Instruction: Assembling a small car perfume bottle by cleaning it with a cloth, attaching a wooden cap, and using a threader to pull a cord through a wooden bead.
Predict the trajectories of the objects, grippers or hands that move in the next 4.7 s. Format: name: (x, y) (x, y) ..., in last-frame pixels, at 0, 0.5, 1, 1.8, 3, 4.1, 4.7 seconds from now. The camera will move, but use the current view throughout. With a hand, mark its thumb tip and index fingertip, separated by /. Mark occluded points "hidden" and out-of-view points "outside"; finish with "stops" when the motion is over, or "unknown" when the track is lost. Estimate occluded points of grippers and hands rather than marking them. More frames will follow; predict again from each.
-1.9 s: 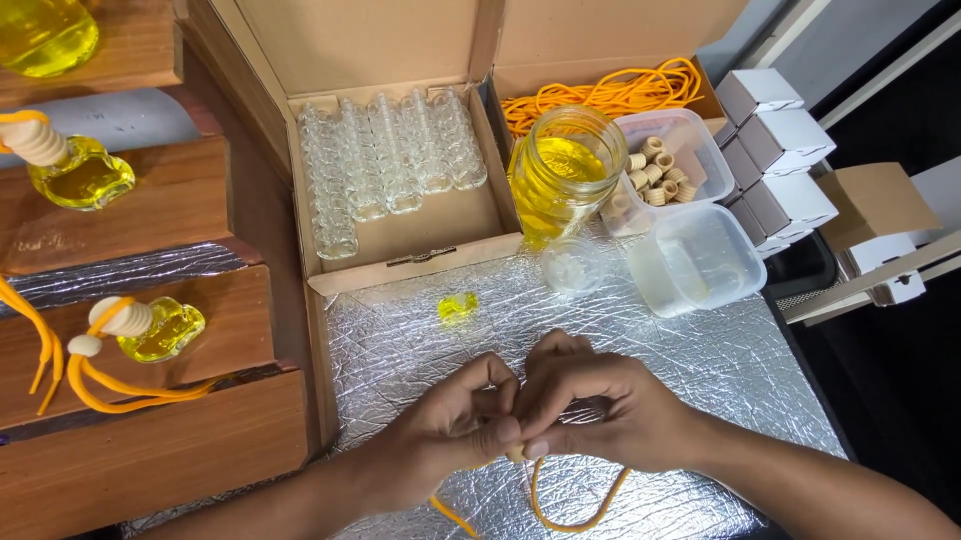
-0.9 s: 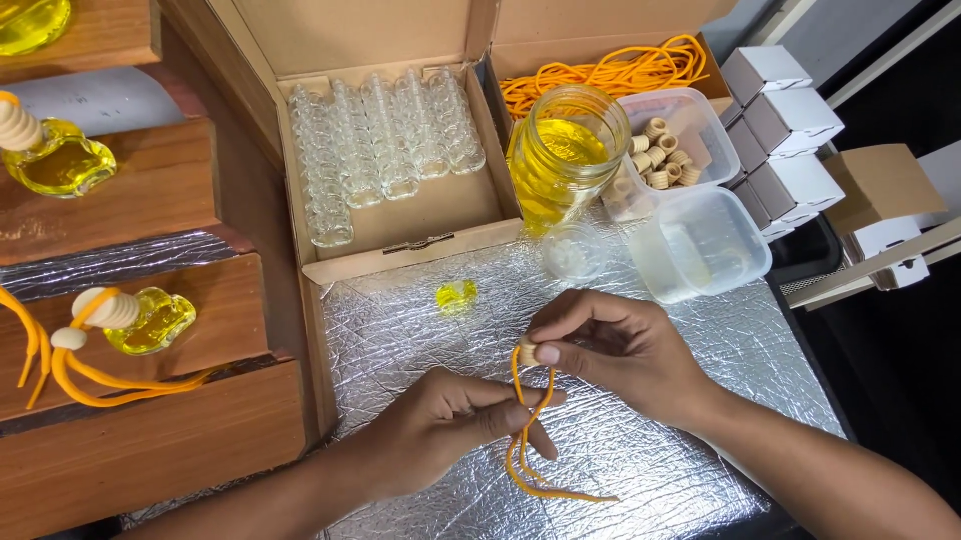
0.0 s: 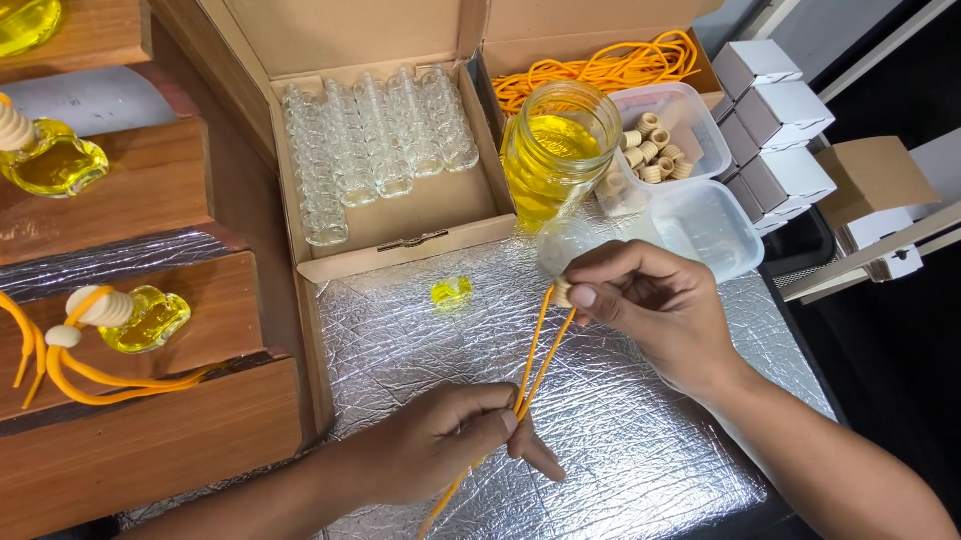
small wooden cap: (563, 293) (557, 294) (527, 344) (529, 348) (518, 396) (559, 300) (550, 313)
orange cord: (524, 399) (536, 416) (486, 419) (511, 433) (491, 456) (543, 414) (541, 415)
left hand: (519, 420)/(521, 457) (538, 449)/(546, 484) (490, 362)/(502, 345) (491, 371)/(513, 348) (515, 401)/(490, 374) (542, 483)/(544, 489) (525, 425)/(512, 447)
right hand: (577, 303)/(575, 283) (571, 301)/(566, 281) (538, 347)/(528, 332) (538, 352)/(529, 336) (534, 396)/(526, 379) (571, 302)/(573, 293) (562, 317)/(559, 304)

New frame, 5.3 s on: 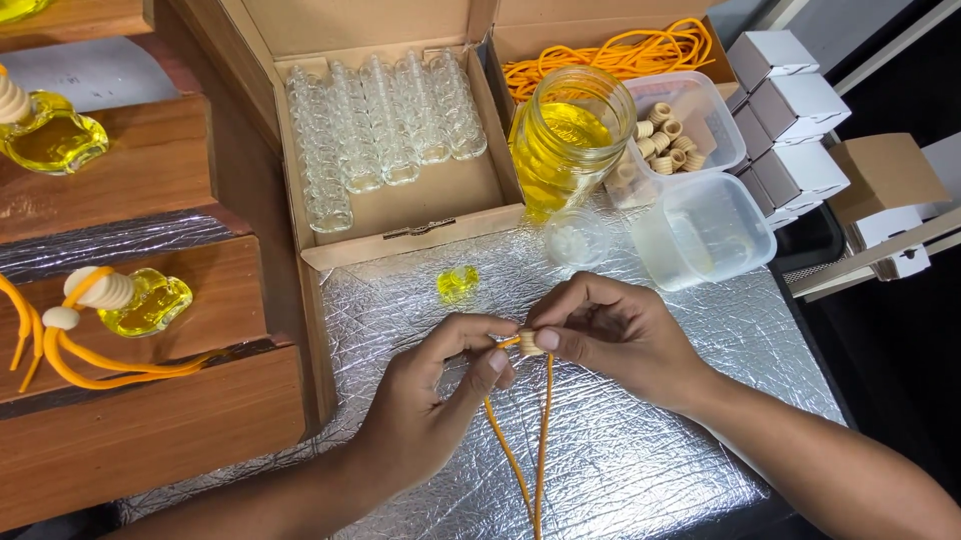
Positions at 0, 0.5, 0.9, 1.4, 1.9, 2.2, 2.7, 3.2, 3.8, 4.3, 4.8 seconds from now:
small wooden cap: (530, 342) (533, 332) (538, 330) (524, 372) (525, 394) (539, 346) (574, 282) (574, 284) (579, 273) (569, 284) (567, 289)
orange cord: (533, 428) (535, 423) (541, 424) (536, 447) (509, 460) (491, 427) (549, 382) (553, 403) (555, 395) stops
left hand: (500, 361)/(514, 335) (496, 359)/(521, 330) (494, 369)/(524, 327) (506, 370)/(522, 307) (515, 396)/(552, 331) (514, 384)/(541, 389) (538, 432)/(556, 464) (541, 518)/(534, 523) outside/(504, 533) (485, 356)/(494, 336) (480, 340)/(484, 290)
right hand: (542, 344)/(539, 331) (545, 336)/(544, 325) (549, 331)/(548, 323) (536, 375)/(529, 360) (544, 399)/(545, 388) (556, 350)/(559, 339) (587, 283)/(590, 278) (587, 284)/(589, 278) (595, 275)/(598, 268) (583, 283)/(584, 277) (580, 289)/(581, 283)

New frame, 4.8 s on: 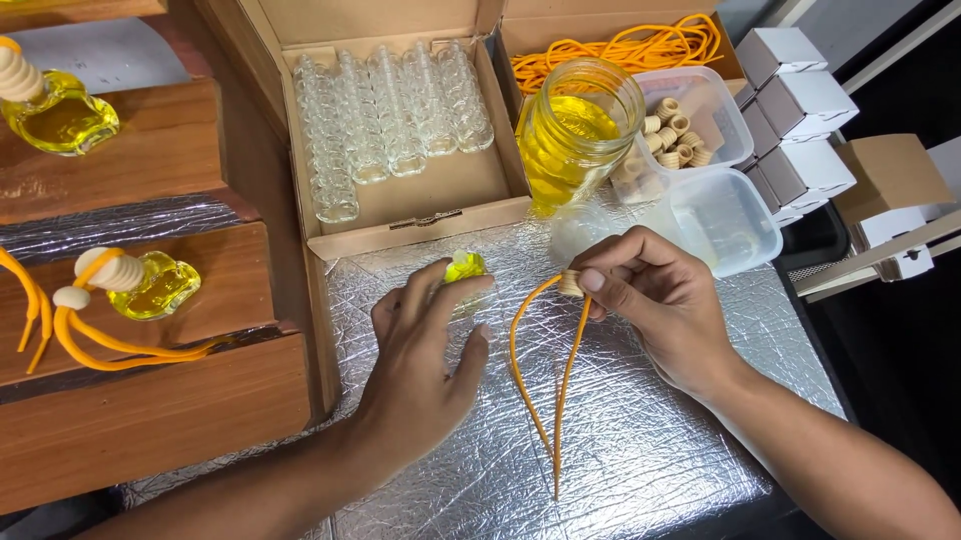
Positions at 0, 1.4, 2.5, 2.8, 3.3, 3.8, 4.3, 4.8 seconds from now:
small wooden cap: (572, 282) (542, 321) (535, 329) stops
orange cord: (557, 381) (553, 347) (521, 342) (531, 349) (535, 353) stops
small glass bottle of yellow perfume: (466, 270) (527, 353) (511, 350) (510, 349) (514, 346) (516, 344) (511, 344) (506, 340)
left hand: (484, 332)/(488, 282) (519, 396)/(534, 383) (505, 355)/(522, 333) (491, 337)/(524, 333) (522, 374)/(530, 323) (520, 367)/(522, 337) (503, 345)/(506, 342) (523, 372)/(520, 323)
right hand: (586, 282)/(586, 276) (556, 326)/(554, 311) (552, 342)/(537, 302) (548, 345)/(527, 307) stops

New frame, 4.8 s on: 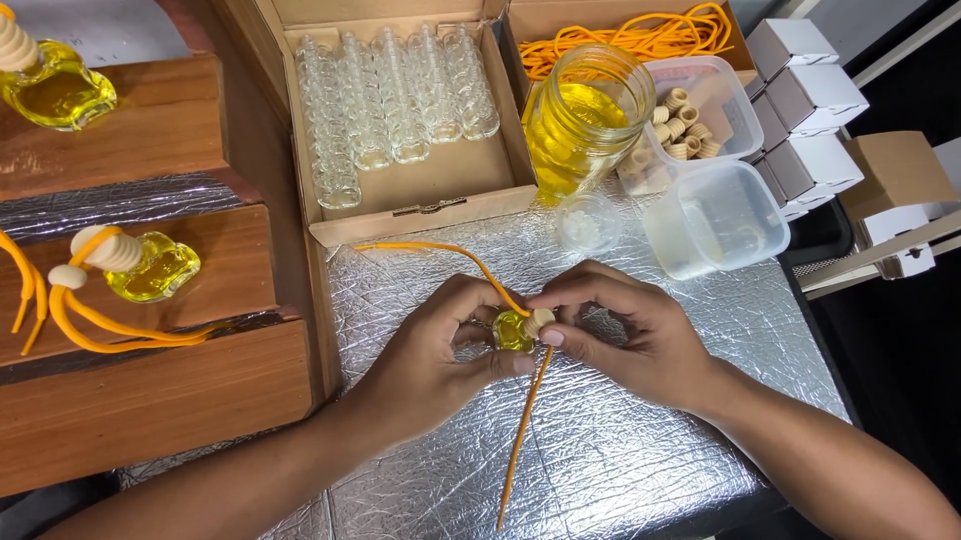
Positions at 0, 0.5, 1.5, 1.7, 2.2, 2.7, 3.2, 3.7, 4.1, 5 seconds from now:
left hand: (531, 364)/(527, 314) (527, 358)/(523, 331) (524, 352)/(509, 322) (530, 367)/(505, 332) (537, 380)/(502, 347) (535, 382)/(508, 331) (528, 363)/(530, 322) (525, 360)/(532, 330) (520, 358)/(523, 322) (491, 327)/(510, 318)

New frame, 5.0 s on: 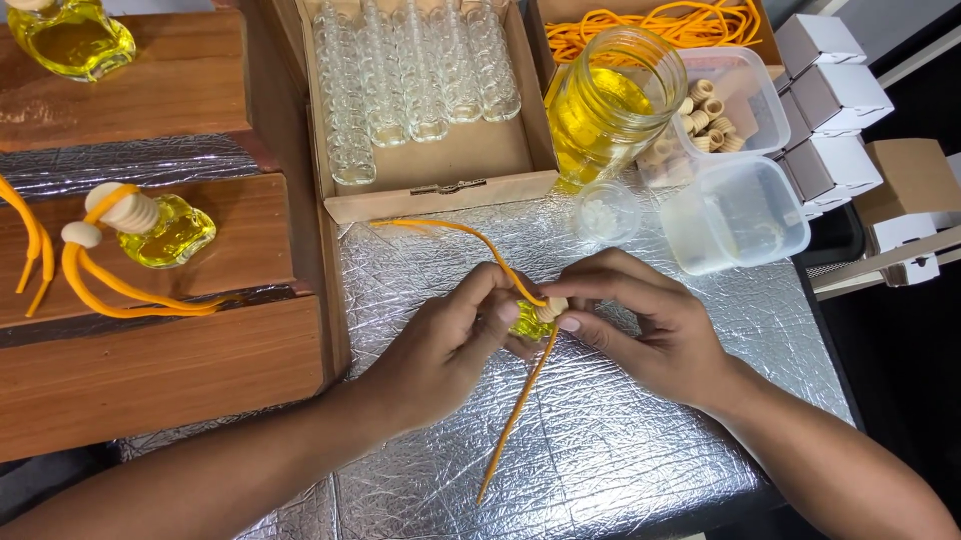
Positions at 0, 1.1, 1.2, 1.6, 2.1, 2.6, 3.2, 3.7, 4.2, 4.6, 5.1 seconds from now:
left hand: (511, 312)/(529, 304) (542, 345)/(536, 294) (542, 348)/(536, 294) (529, 329)/(536, 298) (525, 330)/(533, 275) (527, 328)/(525, 292) (527, 329)/(522, 294) (526, 325)/(520, 277) (537, 342)/(513, 299) (533, 337)/(534, 310) (521, 325)/(542, 319)

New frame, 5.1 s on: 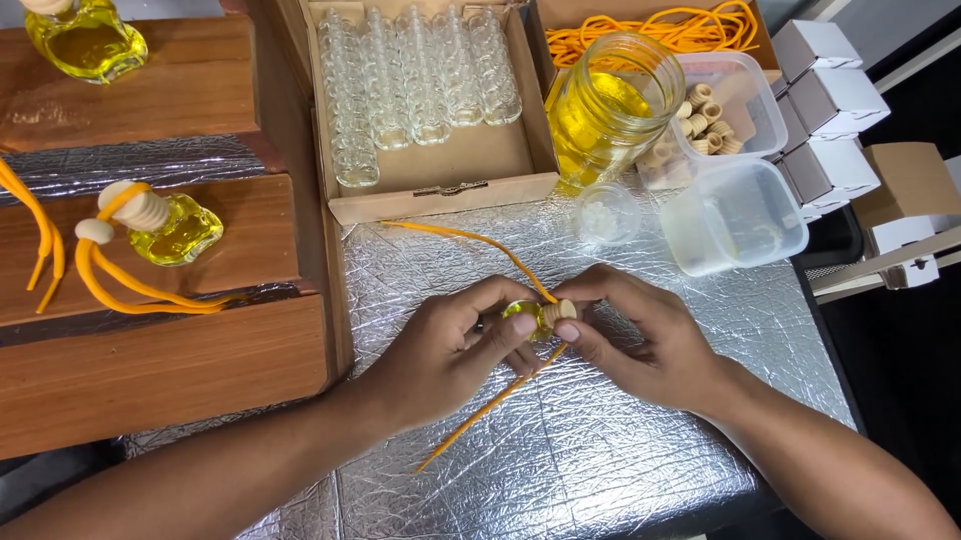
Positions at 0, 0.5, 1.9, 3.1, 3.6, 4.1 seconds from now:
small wooden cap: (559, 314) (560, 307) (559, 344) (562, 342) (564, 345) (562, 328)
orange cord: (560, 342) (558, 337) (545, 330) (547, 331) (552, 330) (549, 318)
small glass bottle of yellow perfume: (526, 320) (524, 309) (526, 343) stops
left hand: (523, 324)/(543, 319) (524, 323)/(540, 281) (558, 382)/(534, 338) (551, 375)/(539, 352) (546, 365)/(543, 342) (545, 361)/(540, 338)
right hand: (563, 321)/(548, 295) (564, 322)/(550, 292) (557, 355)/(547, 329) (557, 355)/(551, 332) (560, 355)/(556, 332) (558, 338)/(547, 321)

